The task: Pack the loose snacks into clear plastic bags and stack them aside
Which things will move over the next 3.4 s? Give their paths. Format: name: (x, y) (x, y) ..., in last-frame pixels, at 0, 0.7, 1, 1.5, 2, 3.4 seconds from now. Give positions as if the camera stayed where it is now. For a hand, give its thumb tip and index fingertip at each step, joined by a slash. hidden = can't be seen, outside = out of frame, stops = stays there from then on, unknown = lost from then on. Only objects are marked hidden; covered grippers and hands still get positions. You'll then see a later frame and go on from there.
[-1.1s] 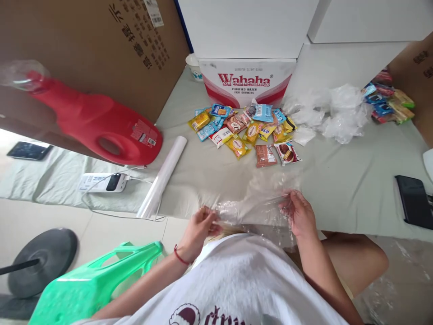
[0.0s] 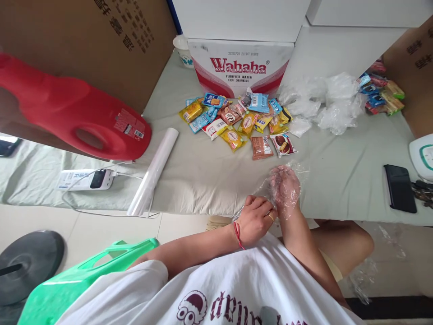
clear plastic film sheet: (279, 191) (259, 192) (259, 190) (245, 185) (255, 190) (245, 186)
left hand: (275, 216)/(278, 217) (226, 166)/(226, 163) (223, 157)/(215, 149) (207, 208)/(198, 198) (240, 173)/(245, 165) (226, 171)/(226, 157)
right hand: (278, 169)/(281, 169) (287, 178)/(287, 180) (285, 176)/(285, 179) (261, 156)/(260, 158) (266, 161)/(256, 146) (198, 125)/(197, 123)

